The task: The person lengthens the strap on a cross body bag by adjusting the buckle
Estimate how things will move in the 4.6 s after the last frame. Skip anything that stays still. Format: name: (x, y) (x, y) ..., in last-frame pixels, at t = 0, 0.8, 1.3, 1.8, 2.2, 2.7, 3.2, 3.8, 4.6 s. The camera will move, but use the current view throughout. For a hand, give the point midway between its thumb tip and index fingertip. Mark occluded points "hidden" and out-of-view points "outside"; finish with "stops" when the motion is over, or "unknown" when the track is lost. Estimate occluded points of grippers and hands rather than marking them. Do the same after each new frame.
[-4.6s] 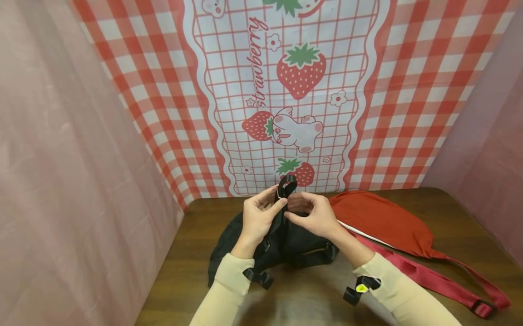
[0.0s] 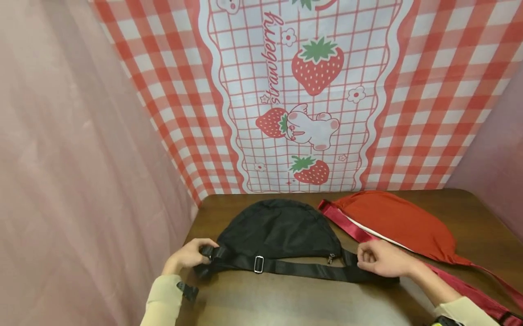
red crossbody bag: (395, 224) (401, 223) (384, 229) (372, 227) (357, 223) (346, 237) (326, 233) (319, 227) (320, 234)
left hand: (218, 254) (294, 229) (343, 216) (292, 192) (274, 182) (269, 194) (273, 218) (254, 225) (289, 230)
right hand: (364, 258) (355, 220) (381, 195) (437, 242) (447, 219) (417, 207) (388, 236) (425, 202) (376, 199)

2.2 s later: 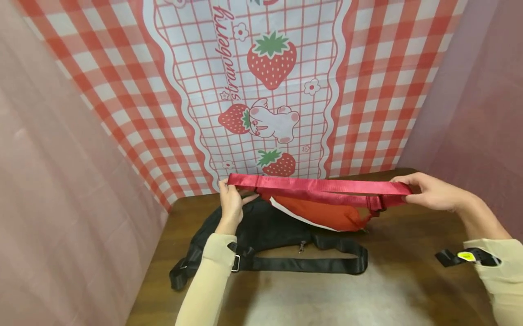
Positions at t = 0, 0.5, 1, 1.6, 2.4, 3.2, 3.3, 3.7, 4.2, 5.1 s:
red crossbody bag: (317, 209) (306, 224) (290, 222) (282, 217) (281, 224) (287, 231) stops
left hand: (241, 179) (236, 191) (242, 214) (225, 224) (259, 224) (305, 187) (306, 187) (303, 193) (306, 189) (309, 188)
right hand: (396, 198) (371, 190) (349, 219) (376, 184) (333, 185) (309, 184) (308, 185) (308, 187) (308, 188) (312, 178)

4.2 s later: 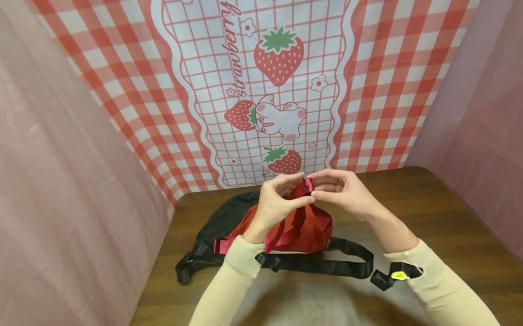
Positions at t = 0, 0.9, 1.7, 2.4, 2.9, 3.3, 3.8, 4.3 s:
left hand: (312, 187) (315, 186) (303, 178) (297, 173) (298, 172) (301, 176) (305, 187) (307, 190)
right hand: (314, 186) (318, 175) (307, 191) (305, 189) (307, 190) (310, 185) (306, 188) (310, 191)

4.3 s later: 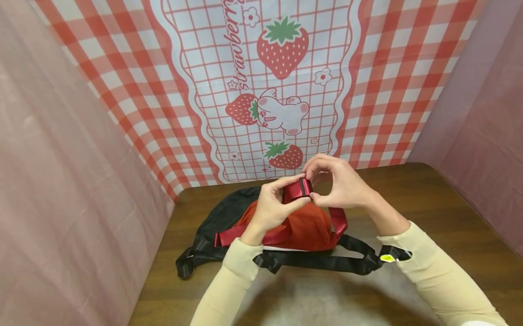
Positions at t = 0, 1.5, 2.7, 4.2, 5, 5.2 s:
right hand: (314, 187) (313, 184) (318, 173) (319, 194) stops

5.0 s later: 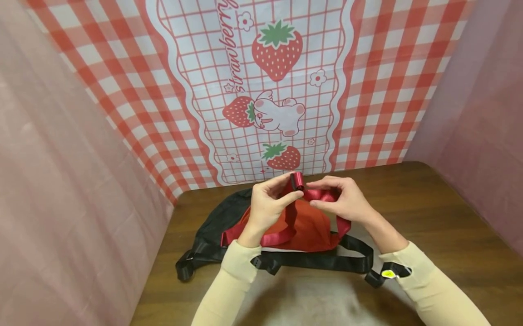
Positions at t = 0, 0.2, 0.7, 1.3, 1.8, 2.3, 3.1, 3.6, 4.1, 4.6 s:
right hand: (314, 195) (317, 194) (316, 187) (308, 188) (309, 180) (309, 178) (305, 191) stops

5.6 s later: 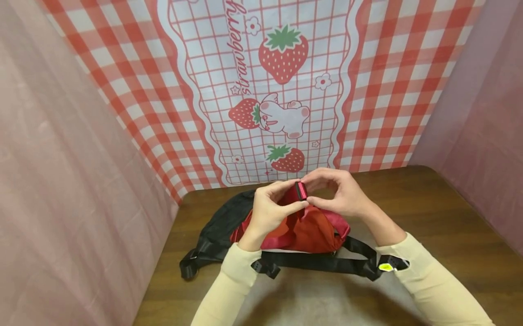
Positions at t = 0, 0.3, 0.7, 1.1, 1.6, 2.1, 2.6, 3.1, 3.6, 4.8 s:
left hand: (308, 190) (306, 188) (306, 187) (306, 188) (308, 189) (305, 185) (299, 182) (292, 178) (292, 177) (299, 189)
right hand: (309, 192) (313, 183) (311, 180) (315, 177) (312, 175) (302, 198) (306, 198) (303, 200) (302, 199) (301, 192)

